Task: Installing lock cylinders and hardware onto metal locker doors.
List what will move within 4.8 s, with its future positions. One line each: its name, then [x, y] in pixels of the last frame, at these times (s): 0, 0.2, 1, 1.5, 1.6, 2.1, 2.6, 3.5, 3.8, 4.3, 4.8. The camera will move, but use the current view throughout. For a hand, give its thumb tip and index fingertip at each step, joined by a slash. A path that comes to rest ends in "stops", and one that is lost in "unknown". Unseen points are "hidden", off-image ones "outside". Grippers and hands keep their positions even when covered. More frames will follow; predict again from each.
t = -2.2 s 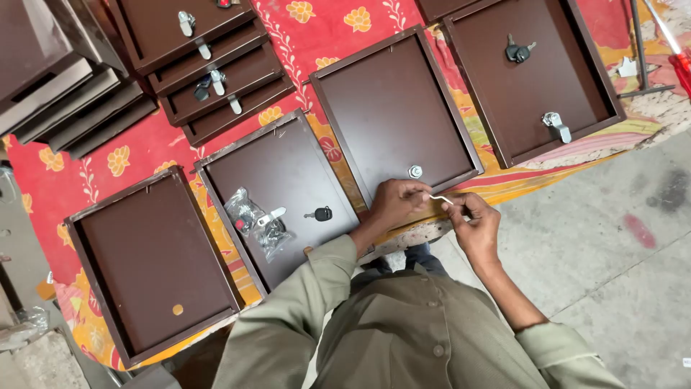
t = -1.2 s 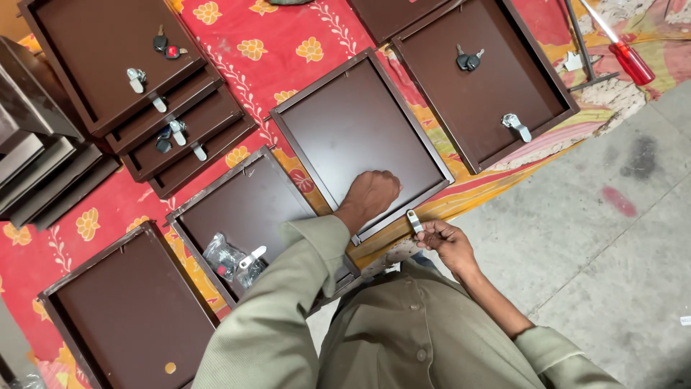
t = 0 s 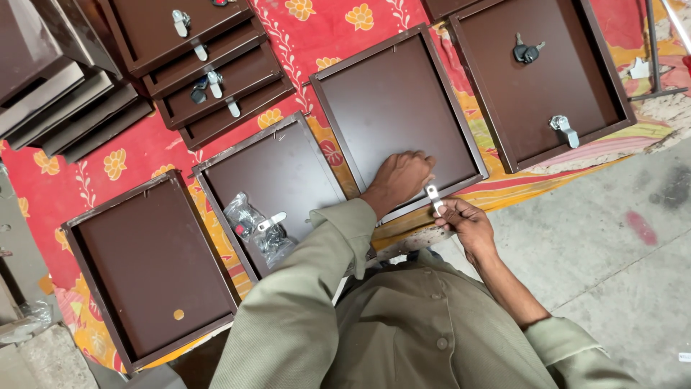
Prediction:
silver cam latch: [434, 198] [434, 198] [416, 180] [420, 179] [416, 181] [413, 182] [414, 180] stops
left hand: [429, 177]/[424, 171] [415, 180]/[420, 182] [409, 167]/[410, 161] [412, 169]/[413, 167] [410, 169]/[413, 167] [410, 171]/[411, 170] [408, 176]/[412, 170] [404, 169]/[414, 166] [404, 169]/[414, 167] [410, 173]/[417, 166] [413, 167]/[413, 164]
right hand: [442, 206]/[436, 206] [441, 206]/[435, 206] [423, 187]/[422, 189] [431, 181]/[427, 181] [423, 186]/[423, 182] [419, 188]/[418, 179] stops

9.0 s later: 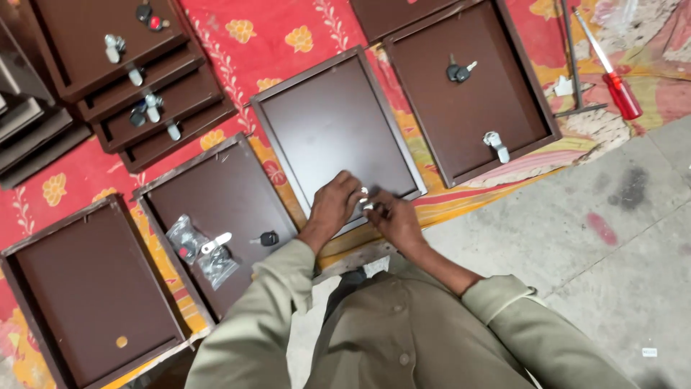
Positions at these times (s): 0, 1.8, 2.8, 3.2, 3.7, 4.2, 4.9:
silver cam latch: [367, 202] [396, 190] stops
red-handled screwdriver: [608, 69] [466, 134] [396, 177] [413, 165] [429, 156] [442, 150] outside
left hand: [363, 194]/[359, 188] [395, 172]/[387, 137] [386, 175]/[397, 167] [404, 193]/[385, 149] [402, 189]/[385, 158] [397, 190]/[388, 167] [387, 194]/[388, 174]
right hand: [366, 212]/[370, 204] [518, 132]/[499, 112] [441, 176]/[408, 171] [452, 169]/[425, 151] [472, 146]/[434, 149] [462, 152]/[458, 138] [686, 103]/outside

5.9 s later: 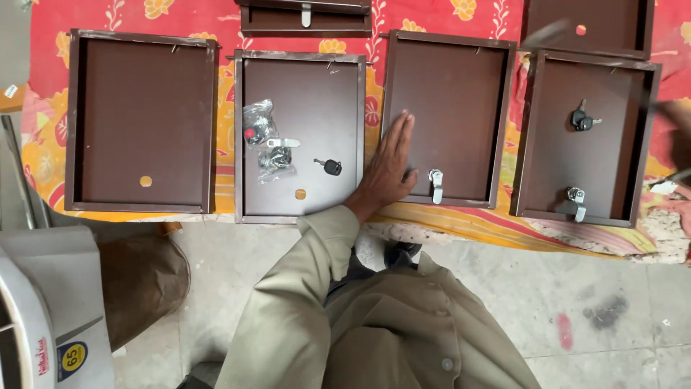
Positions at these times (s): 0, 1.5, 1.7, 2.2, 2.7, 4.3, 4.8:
brown metal locker door with lock: [446, 119] [458, 128] [444, 128] [442, 135] [428, 131] [574, 110] [574, 110]
metal T-handle socket wrench: hidden [413, 195] [448, 159] outside outside stops
bunch of black-headed keys: [329, 166] [329, 166] [329, 166] [329, 166] [329, 166] [327, 171] [516, 223]
left hand: [414, 174]/[412, 119] [425, 213]/[426, 155] [424, 214]/[427, 159] [411, 215]/[413, 201] [385, 148]/[370, 139] [308, 176]/[313, 160] [492, 229]/[508, 192]

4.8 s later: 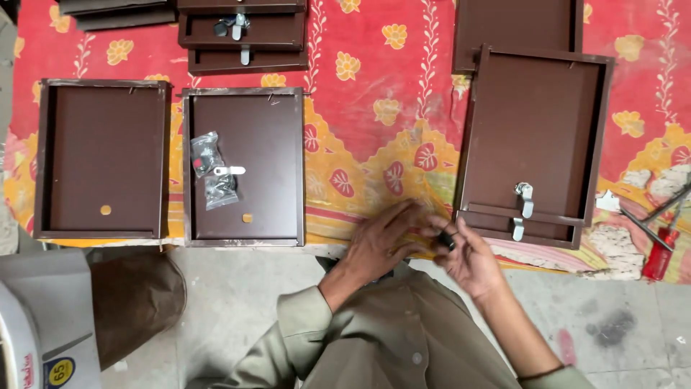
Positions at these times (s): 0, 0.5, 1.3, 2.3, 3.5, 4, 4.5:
bunch of black-headed keys: [445, 239] hidden hidden [492, 117] stops
brown metal locker door: [244, 166] [244, 166] [312, 157] [312, 143] stops
plastic bag with red-tagged keys: [205, 153] [205, 153] [205, 153] [283, 154] [112, 141] stops
clear plastic lock bag: [221, 189] [221, 189] [221, 189] [326, 185] [331, 179] [325, 169] [331, 175]
lock cylinder with black key: [221, 186] [221, 186] [221, 186] [323, 183] [328, 173] [323, 163] [329, 171]
left hand: [409, 246]/[415, 210] [264, 272]/[257, 259] [273, 197]/[258, 179] [287, 149]/[283, 146] [334, 187]/[340, 174] [317, 173]/[310, 154] [336, 198]/[335, 186]

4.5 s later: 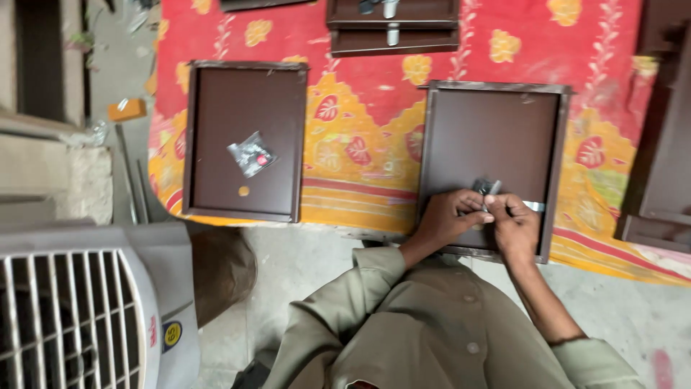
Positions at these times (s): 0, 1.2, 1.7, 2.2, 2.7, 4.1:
clear plastic lock bag: [487, 194] [480, 203] [485, 205] [475, 201] [475, 206] [486, 202]
lock cylinder with black key: [485, 190] [479, 197] [480, 195] [474, 195] [474, 200] [478, 202]
left hand: [487, 218]/[482, 204] [477, 213]/[474, 215] [479, 212]/[482, 207] [476, 205]/[479, 208] [476, 216]/[475, 214] [471, 205]/[473, 200]
right hand: [490, 199]/[487, 207] [482, 212]/[483, 221] [495, 211]/[494, 210] [479, 217]/[488, 219] stops

